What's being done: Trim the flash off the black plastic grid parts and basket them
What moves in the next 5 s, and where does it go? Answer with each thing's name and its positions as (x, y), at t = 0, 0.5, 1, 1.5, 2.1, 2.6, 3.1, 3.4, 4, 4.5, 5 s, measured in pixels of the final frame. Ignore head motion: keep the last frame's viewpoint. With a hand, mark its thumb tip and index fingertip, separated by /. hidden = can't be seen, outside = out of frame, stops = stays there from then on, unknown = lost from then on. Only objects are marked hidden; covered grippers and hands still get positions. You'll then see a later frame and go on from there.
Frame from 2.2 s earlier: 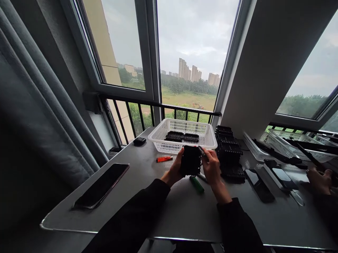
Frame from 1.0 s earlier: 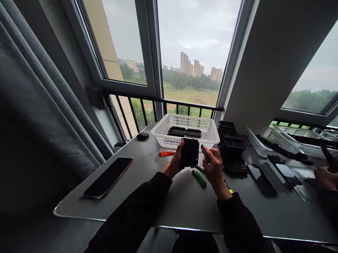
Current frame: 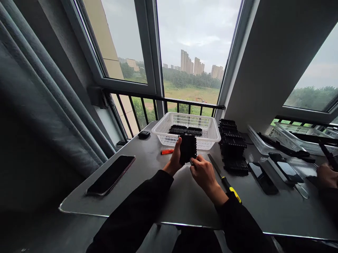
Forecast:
black plastic grid part: (188, 149) (188, 149) (196, 157) (191, 150) (195, 157) (192, 150) (195, 159) (191, 151) (189, 151) (193, 155) (196, 156)
dark scrap of sandpaper: hidden hidden hidden hidden (198, 152) (189, 165) hidden hidden hidden (202, 156) (207, 149)
left hand: (181, 137)/(193, 141) (181, 138)/(194, 144) (193, 146)/(203, 149) (183, 140)/(197, 143) (191, 145)/(203, 150) (181, 139)/(198, 144) (192, 145)/(201, 153) (182, 139)/(193, 148) (179, 138)/(193, 145) (195, 146)/(196, 143) (196, 146)/(193, 145)
right hand: (194, 166)/(189, 165) (193, 166)/(187, 164) (200, 157)/(197, 146) (195, 165)/(190, 158) (200, 157)/(195, 145) (191, 168)/(185, 167) (200, 158)/(193, 146) (192, 171)/(183, 167) (191, 172)/(184, 172) (200, 157)/(197, 149) (208, 154)/(204, 145)

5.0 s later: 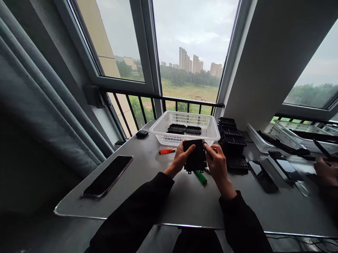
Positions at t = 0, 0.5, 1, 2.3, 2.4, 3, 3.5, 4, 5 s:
black plastic grid part: (195, 155) (186, 150) (195, 159) (188, 151) (188, 151) (194, 164) (188, 150) (196, 166) (196, 142)
dark scrap of sandpaper: (206, 148) (198, 164) (204, 149) (190, 163) (191, 169) (192, 167) (194, 165) (201, 160) (215, 151)
left hand: (195, 146)/(192, 145) (186, 139)/(185, 140) (196, 145)/(195, 148) (180, 137)/(183, 143) (180, 138)/(183, 143) (187, 144)/(198, 150) (177, 138)/(183, 142) (192, 146)/(200, 153) (195, 148)/(194, 140)
right hand: (208, 153)/(203, 144) (204, 162)/(198, 163) (207, 154)/(199, 147) (193, 168)/(187, 171) (194, 169)/(189, 172) (196, 159)/(187, 155) (198, 165)/(192, 166) (200, 158)/(192, 151) (213, 152)/(215, 147)

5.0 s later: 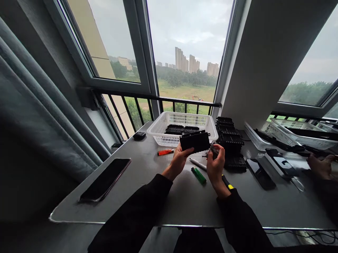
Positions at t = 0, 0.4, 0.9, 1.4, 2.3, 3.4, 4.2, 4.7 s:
black plastic grid part: (195, 142) (202, 154) (198, 152) (197, 154) (189, 147) (181, 142) (198, 142) (192, 136)
dark scrap of sandpaper: (213, 150) (218, 149) (217, 149) (213, 150) (203, 158) (196, 159) (187, 172) (187, 172)
left hand: (194, 149)/(192, 141) (200, 160)/(201, 147) (201, 154)/(199, 147) (202, 156)/(200, 148) (193, 148)/(190, 145) (187, 146)/(181, 145) (186, 141)/(190, 142) (187, 142)/(187, 142)
right hand: (212, 151)/(214, 147) (217, 148)/(216, 143) (213, 147)/(211, 145) (210, 149)/(207, 143) (203, 159)/(198, 160) (193, 163)/(189, 159) (204, 151)/(204, 149) (202, 162)/(201, 159)

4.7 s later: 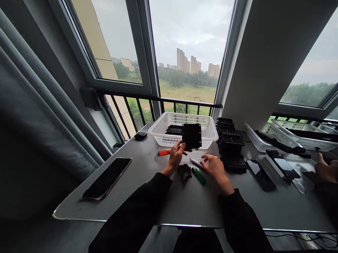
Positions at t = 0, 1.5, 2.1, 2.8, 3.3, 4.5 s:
black plastic grid part: (192, 136) (204, 146) (202, 146) (204, 148) (205, 150) hidden
white marker pen: (198, 164) (213, 151) (215, 156) (217, 152) (218, 151) (198, 161)
left hand: (187, 143)/(187, 143) (199, 153)/(197, 150) (198, 152)/(196, 150) (199, 154)/(198, 152) (200, 155)/(199, 152) unknown
right hand: (202, 162)/(201, 159) (205, 152)/(205, 156) (207, 153)/(206, 151) (213, 150)/(213, 143) (213, 149)/(213, 142) (201, 169)/(194, 169)

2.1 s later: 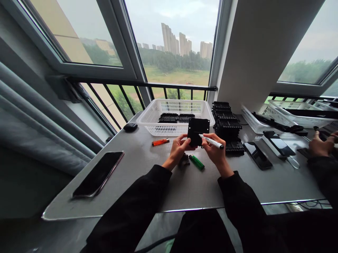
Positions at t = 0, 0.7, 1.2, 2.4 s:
white marker pen: (212, 142) (214, 137) (215, 137) (195, 148)
right hand: (203, 139)/(202, 138) (210, 136)/(209, 128) (210, 135)/(210, 127) (198, 156)/(191, 157)

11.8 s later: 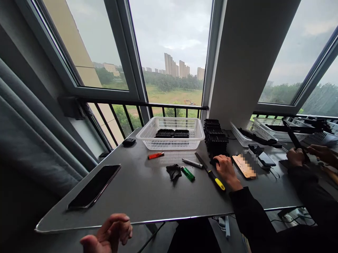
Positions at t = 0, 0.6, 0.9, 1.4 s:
left hand: (83, 236)/(124, 223) (142, 155)/(160, 162) (173, 143)/(179, 151) (176, 150)/(179, 158)
right hand: (217, 162)/(213, 160) (213, 166)/(206, 163) stops

